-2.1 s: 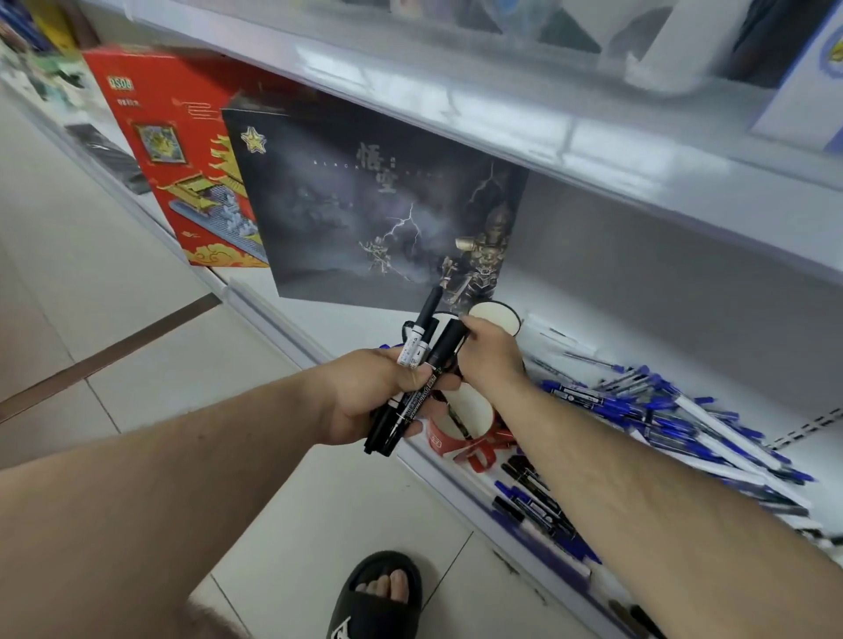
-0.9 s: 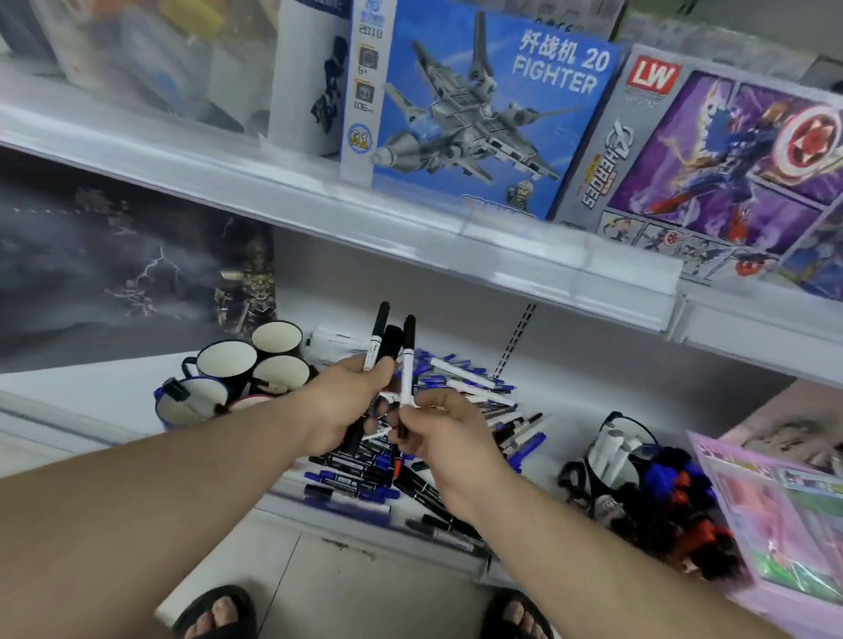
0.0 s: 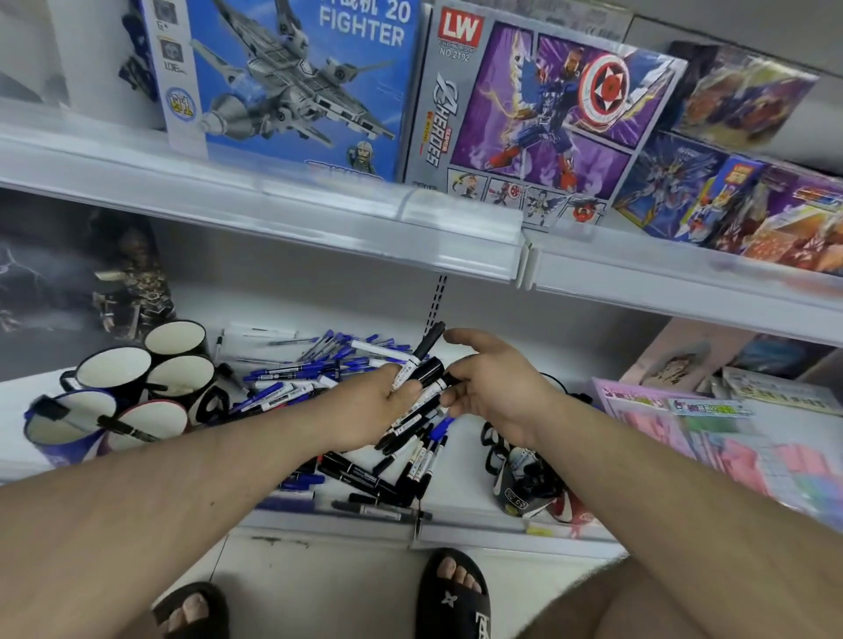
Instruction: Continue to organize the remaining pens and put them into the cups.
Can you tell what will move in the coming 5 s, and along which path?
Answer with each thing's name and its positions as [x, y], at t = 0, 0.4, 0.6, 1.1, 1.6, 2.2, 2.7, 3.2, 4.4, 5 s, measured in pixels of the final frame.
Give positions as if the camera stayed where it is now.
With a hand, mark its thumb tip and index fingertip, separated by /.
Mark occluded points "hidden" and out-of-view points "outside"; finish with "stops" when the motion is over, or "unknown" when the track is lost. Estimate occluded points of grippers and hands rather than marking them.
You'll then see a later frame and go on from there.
thick black marker: [411, 393] [440, 390] [448, 392] [459, 402] [457, 411] [508, 407] [623, 400] [604, 411] [593, 426] hidden
pair of white markers with black caps: [416, 379] [450, 393] [494, 393] [540, 450] hidden hidden hidden hidden hidden hidden
left hand: [422, 380]/[407, 392] [446, 402]/[430, 391] [472, 417]/[448, 401] [468, 419]/[462, 413] [462, 427]/[461, 423] [495, 433]/[500, 405] [479, 427]/[486, 408] [478, 431]/[486, 413] [475, 437]/[485, 422] [462, 438]/[470, 424]
right hand: [452, 372]/[441, 338] [459, 361]/[462, 371] [521, 366]/[526, 372] [553, 432]/[550, 436] [506, 455]/[509, 428] [521, 395]/[520, 392] [646, 387]/[642, 379] [632, 392]/[634, 378] [622, 405]/[628, 385] [553, 403]/[579, 384]

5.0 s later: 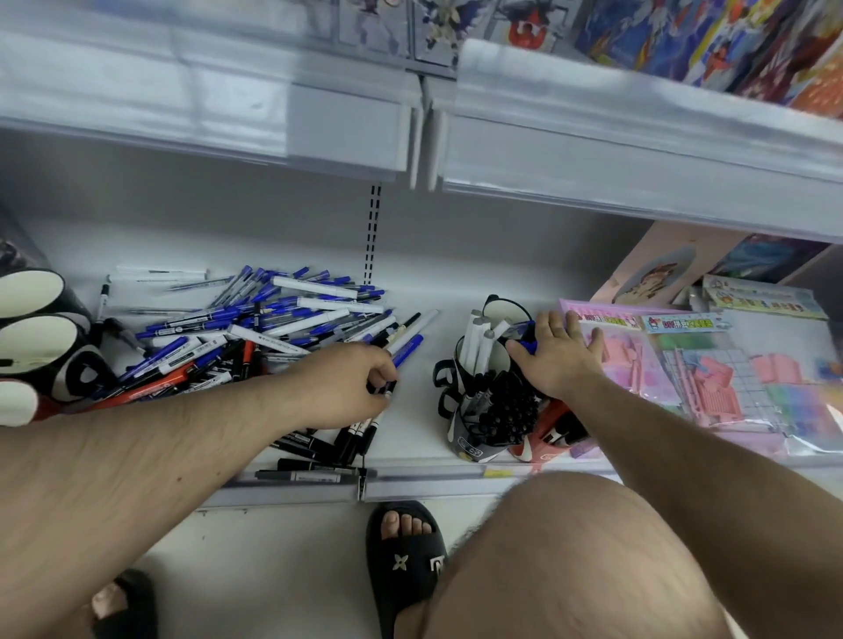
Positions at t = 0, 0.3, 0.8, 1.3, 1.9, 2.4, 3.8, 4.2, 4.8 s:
thick black marker: hidden hidden hidden hidden [247, 412] [273, 363] [219, 303] [230, 302] [240, 277]
pair of white markers with black caps: hidden hidden hidden hidden hidden [323, 366] [323, 349] [329, 344] [307, 313]
cream marker with black caps: hidden hidden hidden hidden hidden hidden [247, 325] [252, 337] [272, 312]
thin black marker: hidden hidden hidden hidden hidden hidden [237, 349] [239, 356] [270, 355]
white marker with black caps: hidden hidden hidden hidden hidden hidden [307, 359] [299, 325] [286, 311]
left hand: [390, 398]/[402, 378] [347, 387]/[361, 363] [227, 402]/[243, 386] [204, 403]/[222, 389] [195, 403]/[212, 396] [216, 385]/[222, 363] [280, 347]/[281, 342] [283, 298]/[310, 348] [327, 334]/[331, 328]
right hand: [510, 338]/[543, 311] [401, 345]/[415, 331] [289, 432]/[381, 383] [292, 413]/[335, 380] [333, 405]/[320, 403] [353, 358]/[337, 358] [304, 305]/[346, 216] [308, 296]/[295, 301] [298, 265]/[261, 305]

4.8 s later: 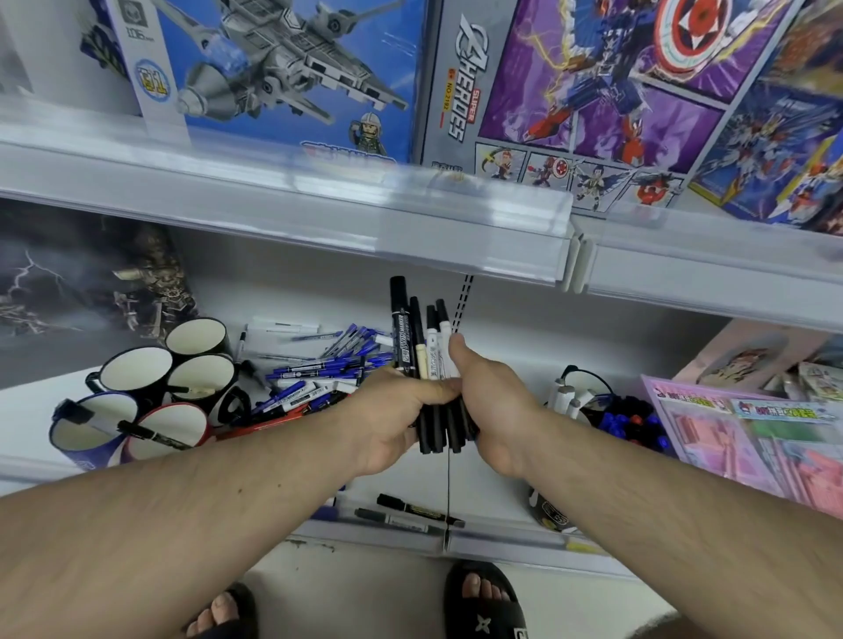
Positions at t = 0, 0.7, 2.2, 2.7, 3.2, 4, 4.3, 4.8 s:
thick black marker: [402, 340] [427, 363] [453, 359] [463, 353] [467, 357] [442, 363] [279, 387] [6, 363]
pair of white markers with black caps: [449, 372] [523, 390] hidden hidden hidden hidden hidden hidden
cream marker with black caps: [421, 369] [437, 391] [482, 389] [496, 399] [573, 359] [536, 408] [366, 390] [219, 352]
thin black marker: [415, 402] [428, 404] [464, 387] [471, 398] [475, 396] [449, 401] [289, 430] [40, 399]
white marker with black caps: [433, 369] [444, 389] [474, 392] [484, 395] [487, 391] [462, 399] [297, 419] [62, 384]
left hand: [464, 390]/[464, 385] [464, 403]/[465, 405] [483, 417]/[510, 393] [498, 404]/[521, 400] [500, 406]/[518, 399] [472, 413]/[493, 407] [311, 430]/[324, 426] [70, 396]/[84, 385]
right hand: [446, 334]/[414, 363] [582, 379]/[557, 366] [544, 397]/[540, 414] [475, 361]/[491, 381] [556, 336]/[537, 347] [559, 420]/[549, 413] [390, 394]/[382, 383] [229, 335]/[225, 317]

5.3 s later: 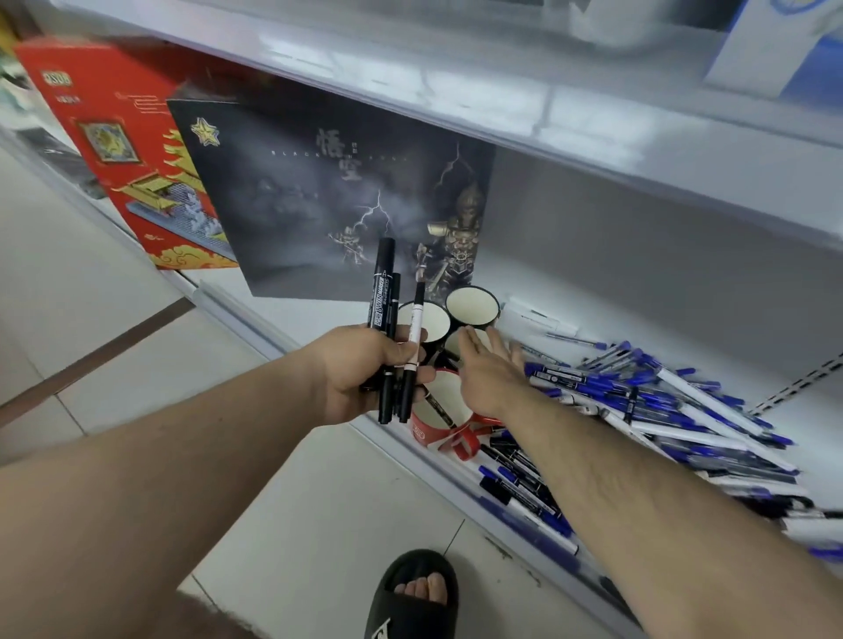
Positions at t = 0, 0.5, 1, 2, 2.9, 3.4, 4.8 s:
thick black marker: [379, 308] [424, 289] [473, 294] [420, 340] [382, 342] [423, 343] outside
thin black marker: [390, 347] [439, 332] [486, 331] [432, 361] [423, 393] [436, 397] [436, 397]
white marker with black caps: [414, 343] [469, 333] [530, 339] [551, 330] [568, 394] [562, 435] outside
left hand: [414, 354]/[421, 354] [469, 347]/[494, 332] [523, 352]/[546, 335] [442, 365]/[444, 384] [356, 373]/[361, 376] [393, 381]/[402, 387] outside
right hand: [478, 375]/[461, 328] [517, 333]/[495, 348] [493, 392]/[500, 374] [486, 352]/[501, 358] [531, 420]/[530, 429] [573, 430]/[557, 482] outside

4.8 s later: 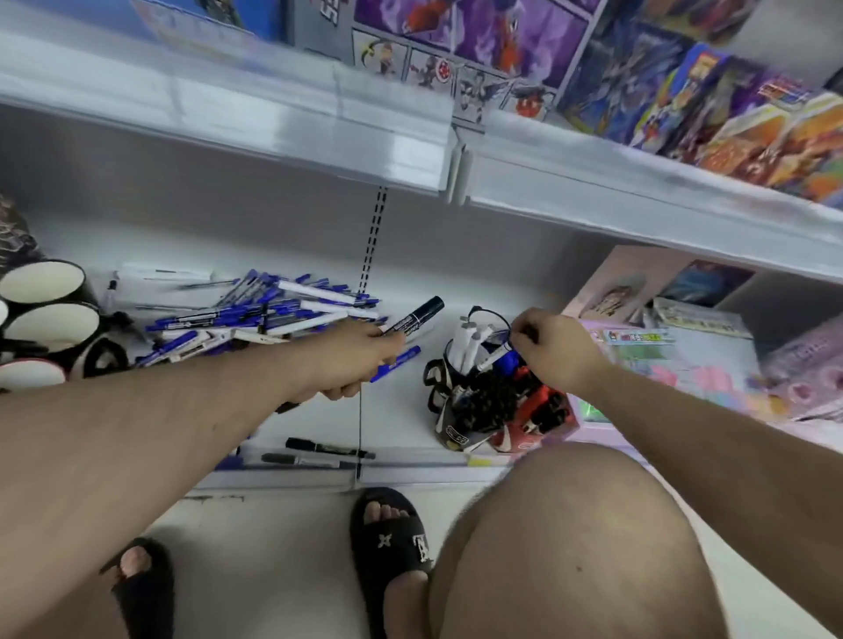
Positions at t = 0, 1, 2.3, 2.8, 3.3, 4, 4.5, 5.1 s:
thick black marker: [393, 335] [402, 346] [573, 330] [542, 354] hidden hidden hidden hidden
left hand: [398, 335]/[389, 363] [398, 367]/[411, 360] [465, 369]/[464, 352] [463, 365]/[467, 351] [453, 371]/[460, 358] [357, 353]/[362, 336] [250, 338]/[252, 323] [230, 368]/[237, 358]
right hand: [520, 334]/[513, 339] [435, 339]/[430, 333] [602, 313]/[601, 297] [554, 341]/[554, 325] [521, 364]/[547, 368] [382, 375]/[391, 344] [324, 396]/[303, 312] [313, 409]/[314, 347]

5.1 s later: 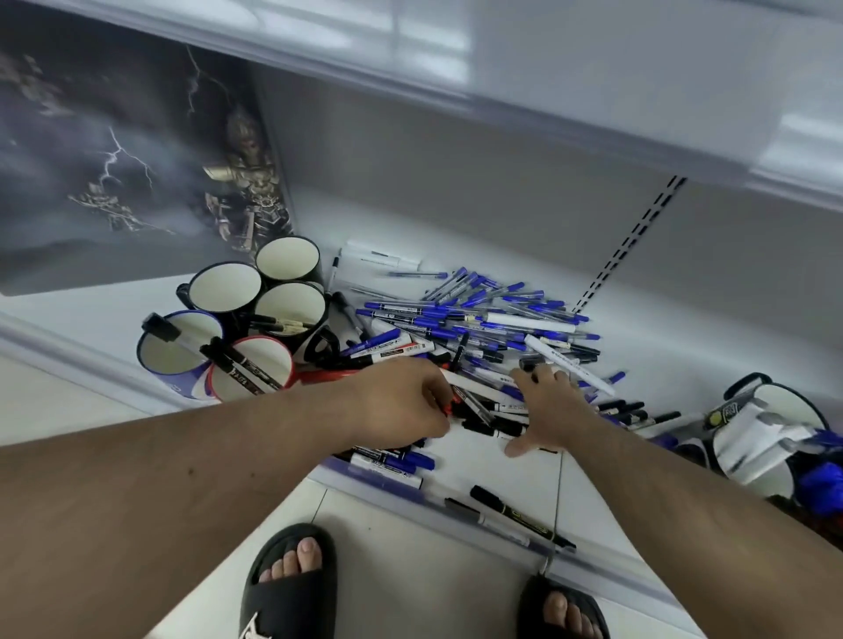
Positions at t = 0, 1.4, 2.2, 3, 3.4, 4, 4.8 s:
bunch of white and black pens: hidden [515, 374] [469, 319] [502, 362] [456, 358] [500, 394] [551, 531]
bunch of white, black and blue pens: hidden [537, 437] [498, 383] [585, 389] [640, 512] [674, 633] [748, 566]
left hand: [449, 419]/[456, 401] [559, 362]/[541, 396] [513, 339]/[500, 342] [519, 361]/[519, 364] [471, 323]/[467, 328] [566, 369]/[560, 376] [576, 601]/[591, 482]
right hand: [504, 453]/[514, 373] [504, 397]/[493, 390] [481, 393]/[502, 343] [547, 345]/[551, 352] [575, 415]/[560, 435] [637, 511]/[637, 513] [682, 447]/[724, 407]

